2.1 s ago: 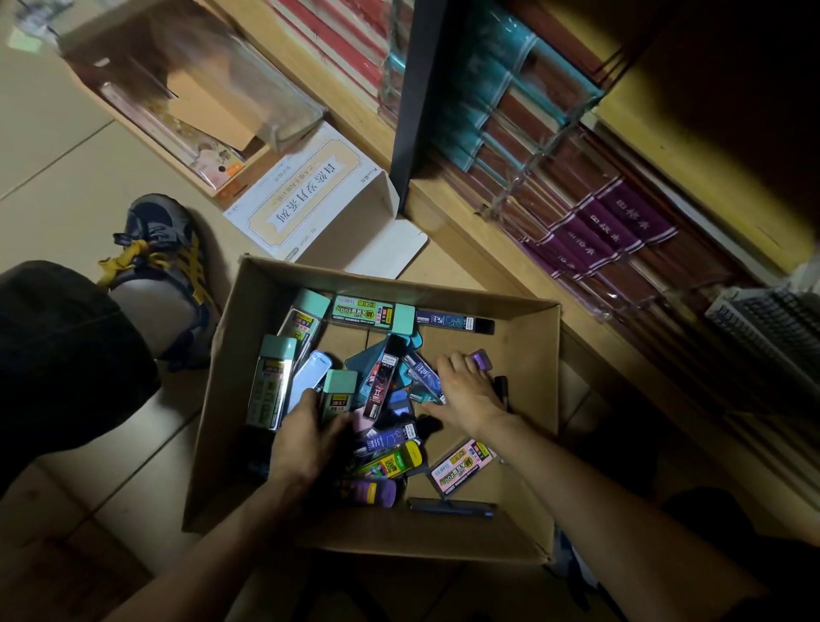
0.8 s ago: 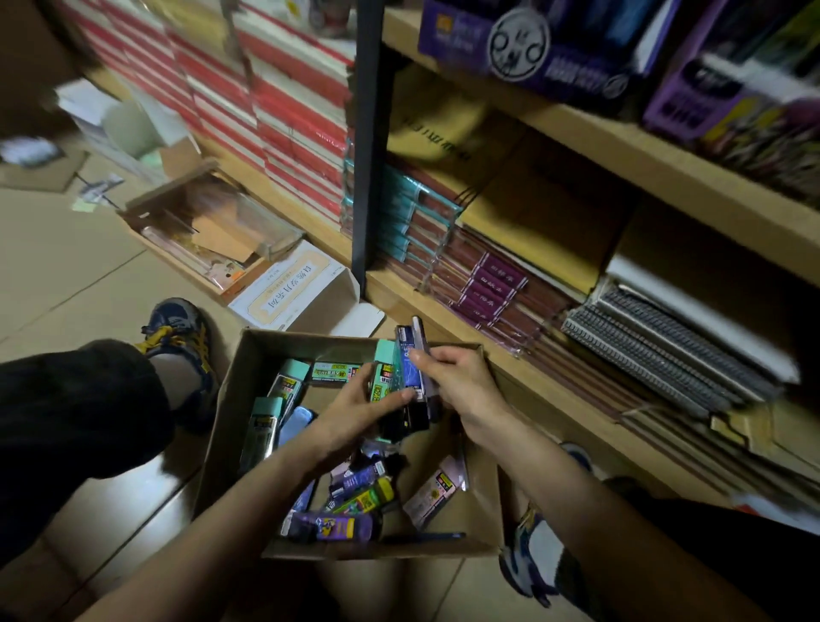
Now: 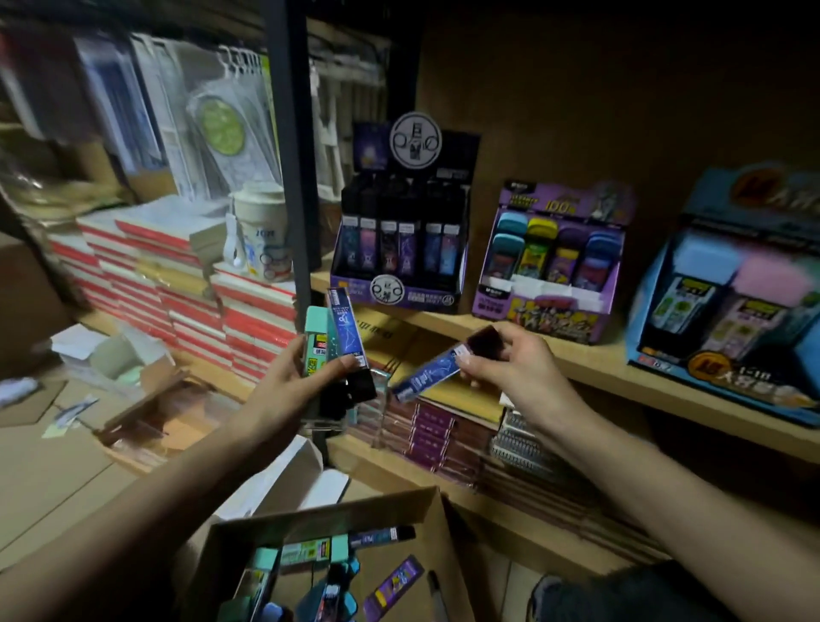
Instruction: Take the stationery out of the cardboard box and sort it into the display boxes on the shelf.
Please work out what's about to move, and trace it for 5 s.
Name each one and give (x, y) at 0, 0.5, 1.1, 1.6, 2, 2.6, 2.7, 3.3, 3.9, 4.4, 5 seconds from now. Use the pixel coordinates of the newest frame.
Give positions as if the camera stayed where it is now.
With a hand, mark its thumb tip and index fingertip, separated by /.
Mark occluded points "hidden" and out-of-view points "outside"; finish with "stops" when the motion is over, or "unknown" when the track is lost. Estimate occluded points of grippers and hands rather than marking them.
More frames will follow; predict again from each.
mint-capped wide lead case: (316, 355) (294, 302) (290, 312) (314, 305) (321, 308) (310, 307) (309, 307) (309, 307) (309, 303) (322, 304) (277, 276)
slim blue lead tube with black cap: (445, 365) (436, 242) (437, 250) (427, 257) (431, 247) stops
slim blue lead tube with black cap: (348, 341) (324, 287) (319, 297) (347, 289) (365, 291) (464, 248) (471, 245) (458, 252) stops
slim teal lead tube with black cap: (331, 353) (311, 297) (304, 299) (329, 294) (341, 296) (329, 296) (328, 296) (327, 297) (330, 291) (348, 296) (301, 322)
left hand: (347, 361)/(346, 337) (325, 298)/(321, 276) (317, 308)/(317, 284) (344, 302)/(346, 283) (350, 309)/(347, 286) (340, 302)/(336, 285) (339, 304)/(335, 284) (338, 307)/(334, 286) (339, 302)/(337, 283) (335, 317)/(338, 301) (293, 275)/(299, 270)
right hand: (456, 358)/(460, 344) (439, 215)/(440, 206) (436, 224)/(439, 219) (406, 217)/(412, 246) (368, 301)/(365, 304) (456, 231)/(470, 225) (460, 228)/(474, 218) (442, 236)/(452, 227) (439, 208)/(441, 198) (344, 268)/(343, 272) (307, 324)/(306, 312)

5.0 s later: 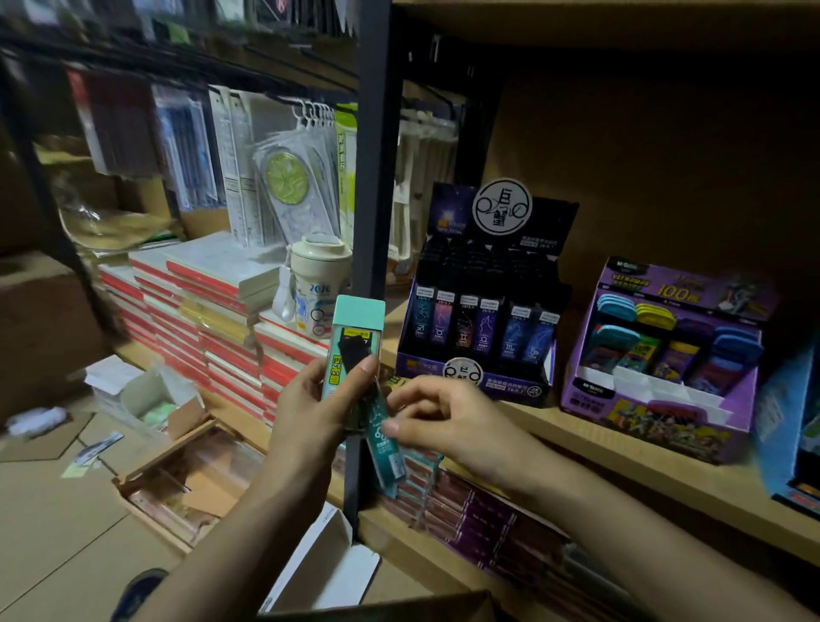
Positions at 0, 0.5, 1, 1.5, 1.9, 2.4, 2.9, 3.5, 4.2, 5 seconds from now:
mint-capped wide lead case: (348, 359) (307, 349) (313, 359) (407, 382) (634, 442) outside outside outside hidden hidden
slim teal lead tube with black cap: (374, 419) (438, 296) (417, 318) stops
left hand: (371, 366)/(372, 352) (300, 342)/(314, 330) (304, 357)/(321, 345) (404, 384)/(421, 372) (584, 470)/(582, 455) outside outside (798, 518)/(814, 496) outside outside
right hand: (382, 424)/(380, 405) (444, 290)/(449, 289) (422, 318)/(423, 316) (446, 318)/(436, 324) (654, 398)/(657, 398) outside outside outside outside outside

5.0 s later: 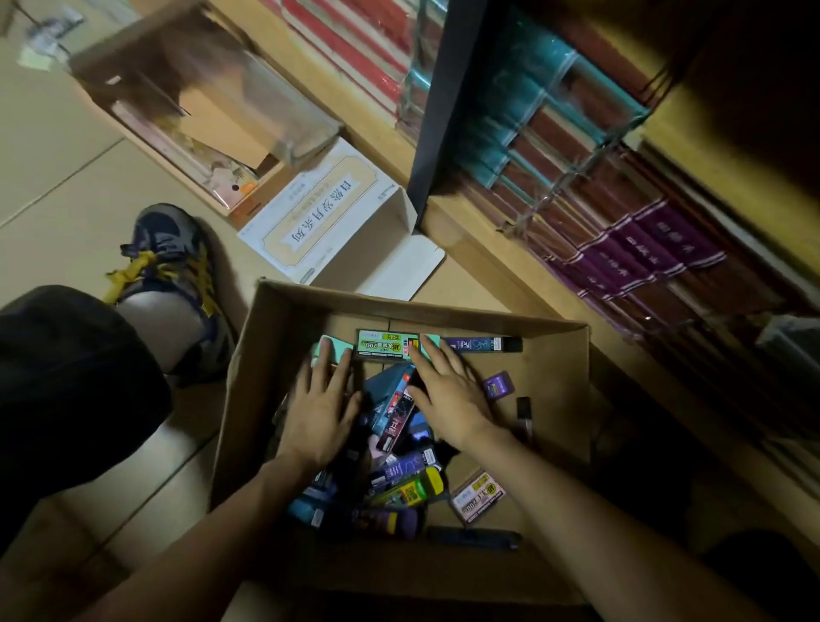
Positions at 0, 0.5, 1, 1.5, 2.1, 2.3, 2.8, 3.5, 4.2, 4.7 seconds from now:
mint-capped wide lead case: (395, 344) (417, 393) (416, 408) (416, 406) (484, 374) (483, 376) (473, 389) outside hidden hidden
mint-capped wide lead case: (328, 358) (333, 394) (334, 401) (335, 403) (358, 375) (408, 375) (456, 382) outside hidden hidden
mint-capped wide lead case: (305, 418) (310, 430) (319, 440) (321, 449) (353, 434) (387, 433) (442, 462) (675, 603) hidden hidden
teal cartoon lead case: hidden hidden hidden hidden hidden hidden (422, 436) (630, 377) hidden hidden
left hand: (357, 388)/(342, 344) (317, 428)/(297, 399) (346, 452)/(307, 414) (349, 429)/(321, 409) (358, 398)/(356, 391) (388, 394)/(395, 384) (414, 393)/(440, 397) (607, 476)/(615, 366) unknown
right hand: (409, 380)/(410, 339) (447, 386)/(453, 377) (427, 405)/(446, 375) (423, 404)/(441, 370) (491, 376)/(509, 341) (493, 378)/(509, 337) (480, 386)/(493, 349) outside unknown

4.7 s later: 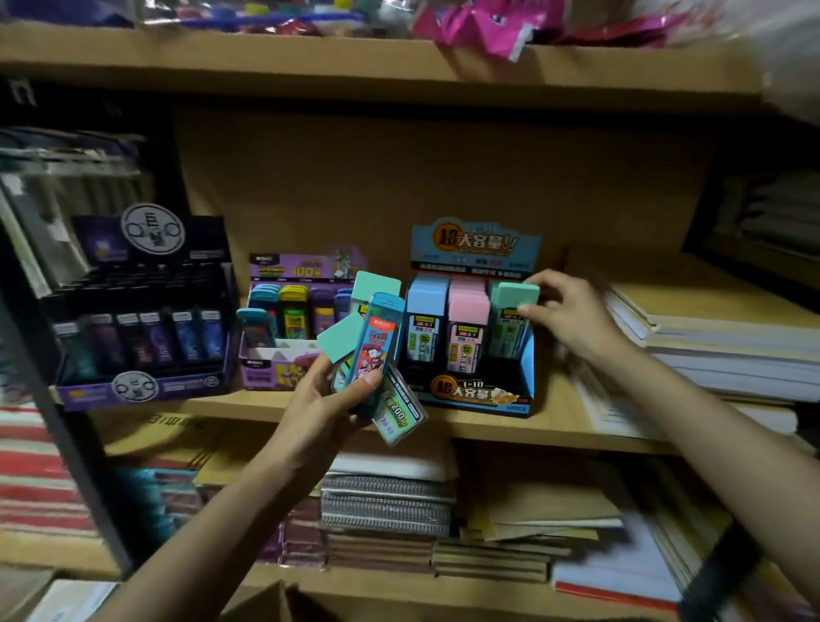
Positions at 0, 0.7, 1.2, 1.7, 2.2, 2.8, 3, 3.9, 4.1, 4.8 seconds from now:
mint-capped wide lead case: (368, 308) (389, 313) (354, 335) (196, 342) (149, 340) (185, 353) (245, 360) (501, 322) (503, 328) (505, 334)
mint-capped wide lead case: (377, 383) (392, 390) (345, 405) (183, 404) (145, 405) (169, 433) (215, 448) (369, 390) (370, 391) (400, 378)
teal cartoon lead case: (375, 349) (396, 355) (371, 373) (280, 306) (260, 311) (256, 319) stops
left hand: (378, 381)/(375, 345) (397, 386)/(397, 348) (330, 365)/(355, 364) (157, 375)/(182, 363) (110, 376)/(139, 367) (142, 403)/(172, 387) (196, 414)/(219, 393) (368, 357)/(371, 345) (370, 358)/(373, 346) (403, 348)/(404, 337)
right hand: (516, 310)/(514, 292) (453, 313)/(456, 312) (378, 343)/(373, 340) (283, 289)/(286, 282) (251, 304)/(263, 271) (207, 342)/(205, 348) (267, 337)/(254, 341) (507, 295)/(497, 285) (518, 299)/(507, 290) (520, 306)/(526, 289)

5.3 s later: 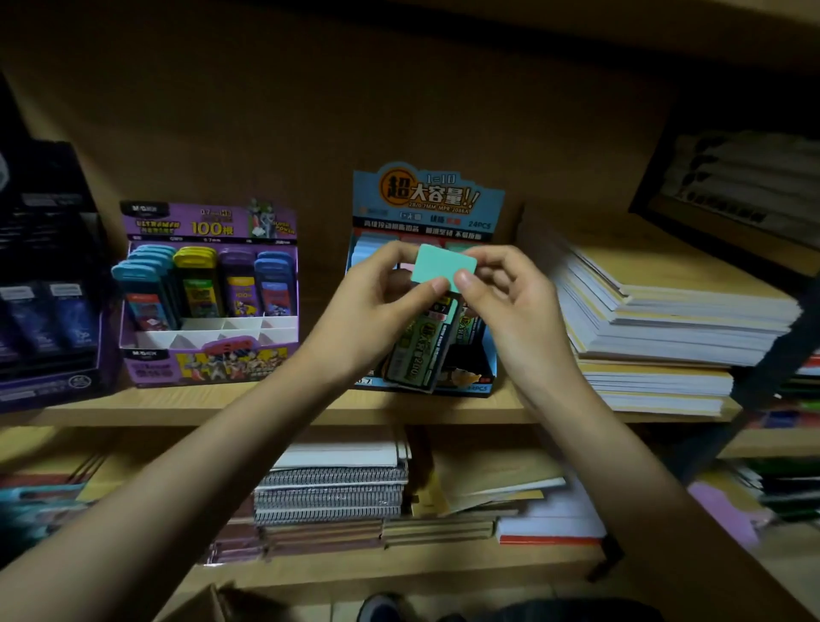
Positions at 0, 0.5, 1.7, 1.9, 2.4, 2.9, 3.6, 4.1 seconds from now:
mint-capped wide lead case: (427, 318) (478, 296) (460, 315) stops
left hand: (444, 278)/(443, 261) (388, 381)/(384, 341) (275, 443)/(282, 426) (130, 574)/(149, 558) outside outside outside outside
right hand: (455, 274)/(457, 259) (499, 266)/(503, 245) (460, 301)/(460, 271) (285, 460)/(276, 451) outside outside outside outside

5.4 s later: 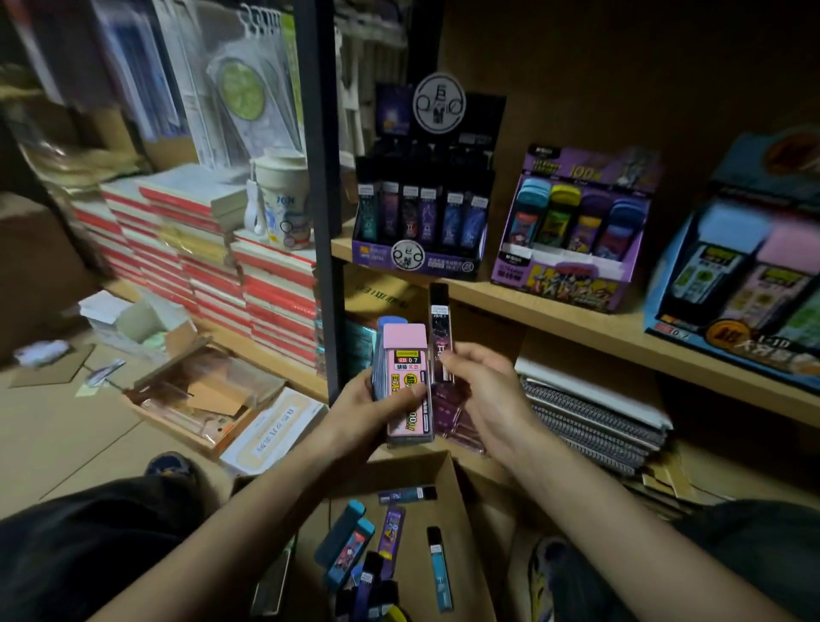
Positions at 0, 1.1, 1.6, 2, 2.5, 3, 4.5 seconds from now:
pink wide lead case: (407, 382) (326, 272) (334, 269) (356, 292) (407, 277) (529, 248) (788, 285)
slim dark pink lead tube: (441, 333) (395, 208) stops
translucent blue lead case: (383, 359) (305, 272) (314, 268) (335, 285) (352, 269) (435, 254) (511, 297)
slim purple lead tube with black cap: hidden hidden hidden hidden (378, 256) (466, 256) (551, 304)
mint-capped wide lead case: hidden hidden hidden hidden (365, 318) (446, 305) (534, 354)
left hand: (421, 395)/(420, 373) (340, 283)/(345, 276) (350, 280)/(355, 273) (365, 297)/(374, 285) (377, 276)/(396, 283) (463, 263)/(464, 253) (553, 315)/(540, 298)
right hand: (441, 354)/(431, 351) (397, 203)/(399, 211) (393, 211)/(403, 224) (359, 278)/(367, 284) (416, 265)/(400, 262) (540, 237)/(535, 229) (786, 279)/(807, 320)

